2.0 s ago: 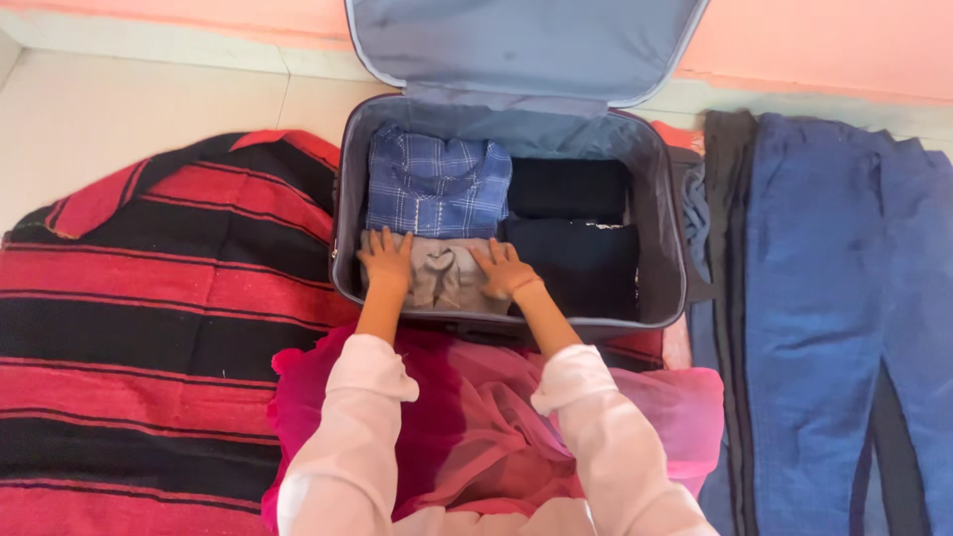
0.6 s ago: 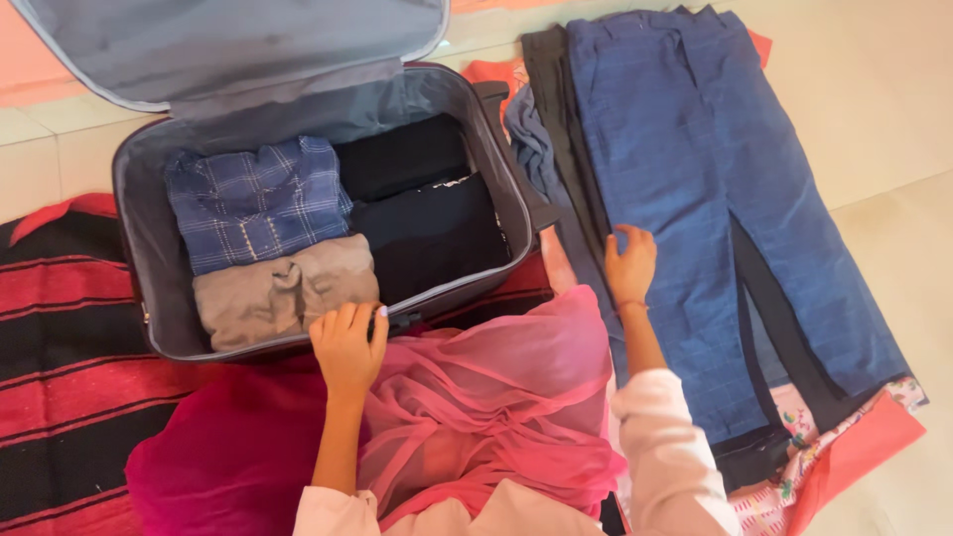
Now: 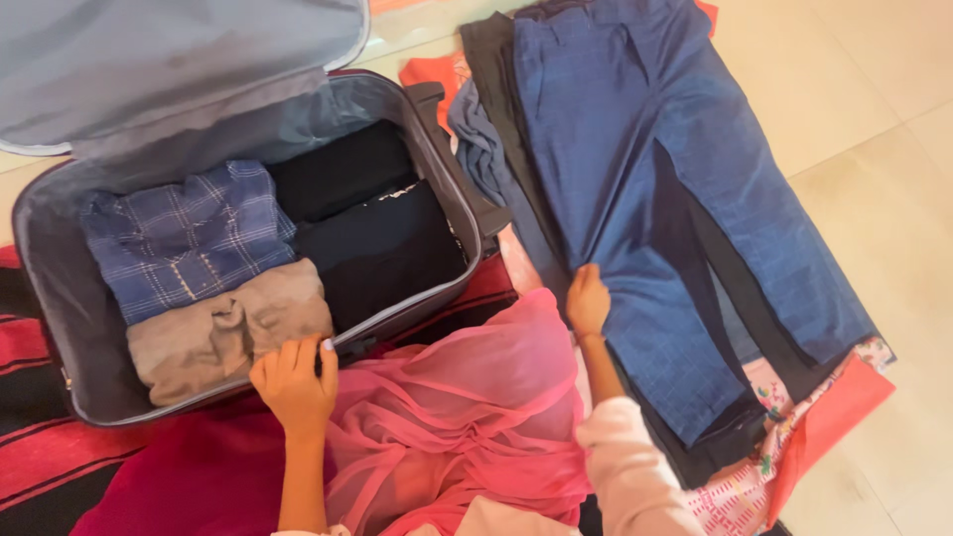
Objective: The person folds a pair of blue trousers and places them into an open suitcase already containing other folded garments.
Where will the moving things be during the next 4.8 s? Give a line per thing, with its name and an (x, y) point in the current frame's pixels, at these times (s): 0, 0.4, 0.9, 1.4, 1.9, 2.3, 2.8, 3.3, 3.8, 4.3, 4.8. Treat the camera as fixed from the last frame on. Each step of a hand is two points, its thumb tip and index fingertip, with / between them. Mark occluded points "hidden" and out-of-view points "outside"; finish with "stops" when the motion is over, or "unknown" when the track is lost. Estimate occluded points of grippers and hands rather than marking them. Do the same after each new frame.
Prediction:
blue checked trousers: (648, 149) (640, 175) (630, 177) (633, 207) (614, 340) (592, 365) (578, 388) (591, 392) (612, 373) (312, 439) (241, 470)
left hand: (325, 341)/(318, 337) (322, 337)/(311, 330) (484, 412)/(484, 395) (479, 367)/(498, 354) (514, 367)/(519, 354) (498, 427)/(496, 399) (497, 415)/(498, 402) (560, 402)/(563, 366) (550, 371)/(574, 364) (219, 412)/(247, 373) (220, 450)/(195, 421)
right hand: (580, 268)/(580, 273) (560, 319)/(555, 324) (533, 256)/(541, 248) (592, 264)/(595, 285) (561, 345)/(550, 332) (612, 303)/(657, 264) (643, 296)/(653, 292) (615, 412)/(618, 347) (706, 349)/(718, 333) (553, 344)/(571, 295) (457, 273)/(456, 266)

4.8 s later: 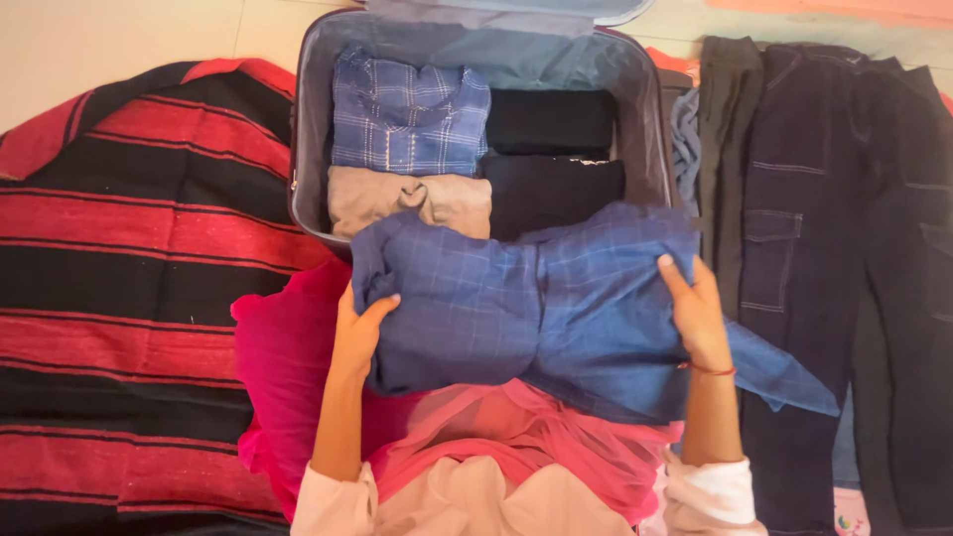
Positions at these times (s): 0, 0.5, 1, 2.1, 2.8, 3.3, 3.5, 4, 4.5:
blue checked trousers: (539, 313) (533, 205) (521, 197) (510, 199) (520, 233) (529, 229) stops
left hand: (397, 299)/(385, 266) (390, 157)/(357, 116) (378, 202)/(373, 159) (383, 183)/(377, 172) (573, 400)/(611, 375) (580, 412)/(622, 373) (512, 346)/(542, 310) (460, 319)/(423, 304) (450, 312)/(434, 317)
right hand: (662, 258)/(656, 252) (656, 127)/(682, 113) (637, 164)/(644, 147) (629, 162)/(674, 121) (632, 174)/(671, 128) (627, 170)/(668, 127) (638, 207)/(647, 187) (541, 294)/(547, 279) (530, 311)/(535, 289)

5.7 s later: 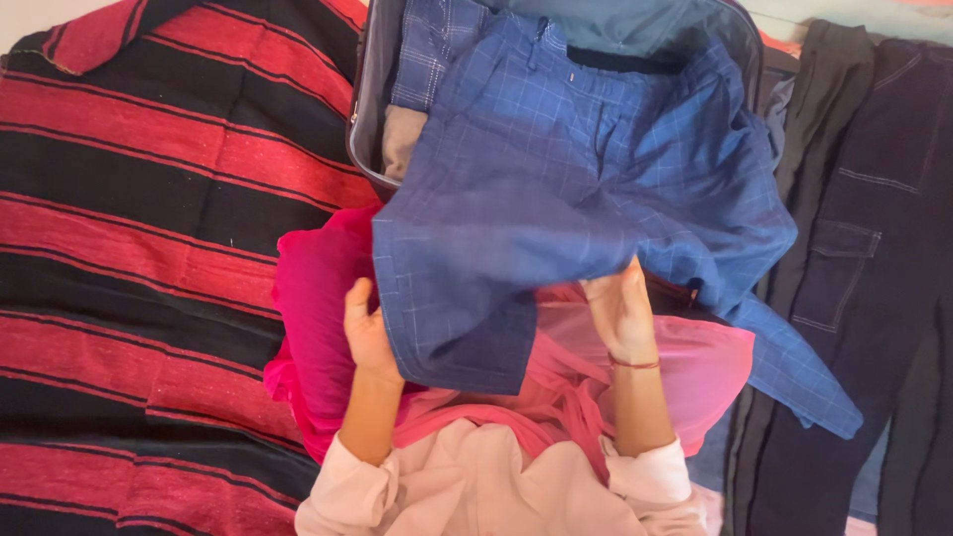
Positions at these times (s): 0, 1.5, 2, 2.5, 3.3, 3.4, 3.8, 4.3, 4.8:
blue checked trousers: (588, 208) (584, 201) (591, 207) (596, 213) (599, 204) (599, 203) (625, 206) (655, 211) (635, 210)
left hand: (368, 285)/(422, 276) (370, 290)/(375, 280) (494, 305)/(505, 229) (489, 338)/(481, 325) (656, 283)/(646, 270) (666, 294)/(654, 286) (695, 259)/(659, 273) (707, 373)/(713, 359) (699, 346)/(688, 315)
right hand: (632, 268)/(608, 224) (539, 273)/(567, 205) (523, 339)/(514, 310) (526, 364)/(520, 338) (759, 268)/(768, 253) (758, 263)/(744, 266) (866, 278)/(856, 294) (786, 277)/(897, 189) (773, 278)/(854, 222)

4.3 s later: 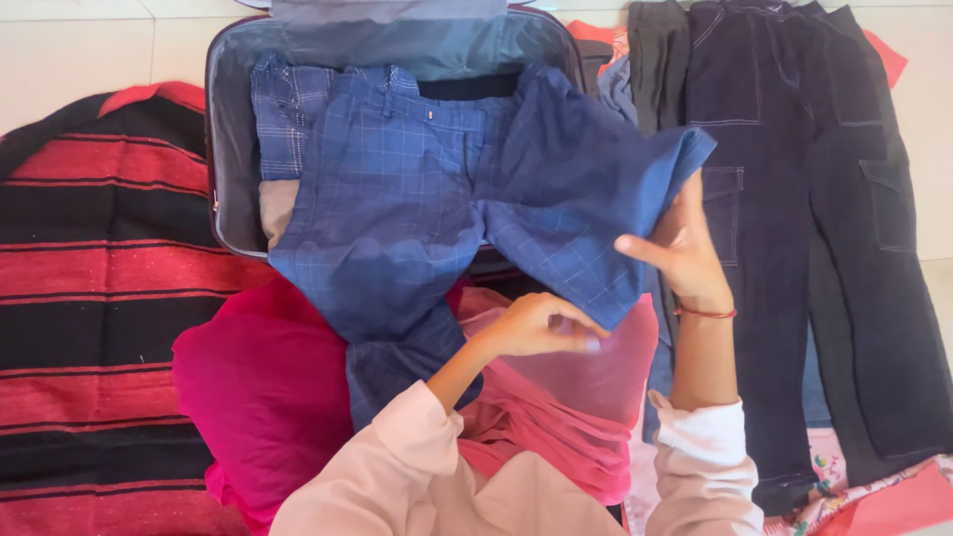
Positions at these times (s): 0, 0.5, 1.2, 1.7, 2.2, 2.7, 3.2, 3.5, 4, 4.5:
blue checked trousers: (479, 216) (476, 218) (473, 230) (482, 241) (477, 252) (477, 242) (468, 241) (468, 241) (458, 249) (459, 289)
left hand: (594, 344)/(602, 329) (587, 321)/(573, 295) (525, 266)/(523, 261) (472, 334)/(514, 346) (484, 397)/(459, 404) (501, 318)/(483, 319) (458, 323)/(446, 322) (401, 263)/(370, 222) (363, 262)/(366, 244) (360, 333)/(370, 316)
right hand: (618, 240)/(675, 139) (613, 243)/(667, 174) (621, 229)/(605, 226) (657, 347)/(680, 283) (613, 346)/(642, 298) (577, 391)/(582, 330) (607, 376)/(621, 331) (502, 303)/(501, 250) (497, 271)/(466, 235) (516, 305)/(499, 292)

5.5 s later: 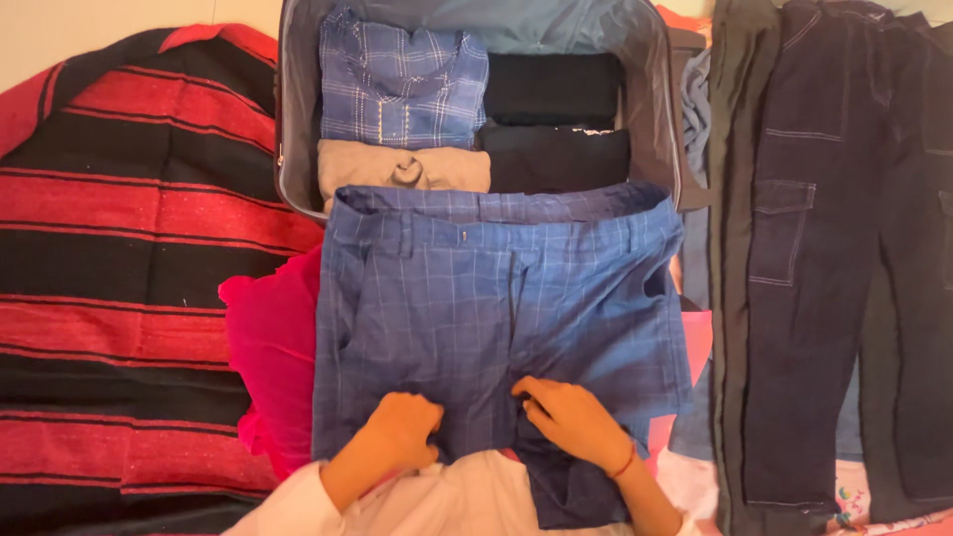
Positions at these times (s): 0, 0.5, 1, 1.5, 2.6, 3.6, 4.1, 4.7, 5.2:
blue checked trousers: (506, 342) (512, 340) (518, 321) (516, 328) (512, 334) stops
left hand: (432, 452)/(432, 430) (412, 233)/(376, 188) (343, 194)/(323, 183) (378, 208)/(360, 185) (505, 358)/(491, 358) (521, 374)/(504, 386) (521, 403)/(505, 407) (523, 413)/(506, 417) (512, 246)/(489, 210)
right hand: (524, 404)/(517, 391) (608, 249)/(635, 209) (671, 215)/(696, 210) (625, 222)/(646, 199) (522, 317)/(523, 311) (517, 320)/(523, 318) (525, 298)/(532, 296) (525, 262)/(533, 260) (531, 270)/(536, 268)

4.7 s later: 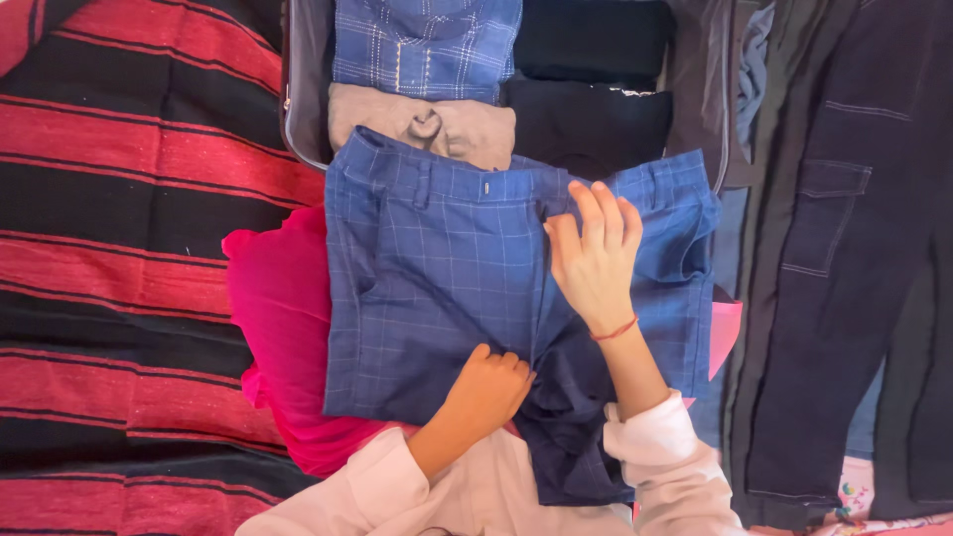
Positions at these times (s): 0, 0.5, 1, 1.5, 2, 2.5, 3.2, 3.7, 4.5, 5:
left hand: (534, 379)/(516, 381) (541, 209)/(518, 165) (532, 201)/(519, 174) (499, 202)/(490, 142) (524, 188)/(537, 183) (550, 197)/(544, 186) (587, 257)/(563, 271) (557, 267)/(547, 263) (550, 278)/(542, 273) (553, 242)/(541, 231)
right hand: (551, 225)/(560, 224) (556, 234)/(562, 233) (546, 233)/(554, 232) (544, 238)/(552, 237) (548, 240)/(551, 237) (550, 239)/(553, 236) (572, 245)/(579, 237) (569, 240)/(571, 239) (556, 213)/(567, 216) (561, 204)/(568, 199)

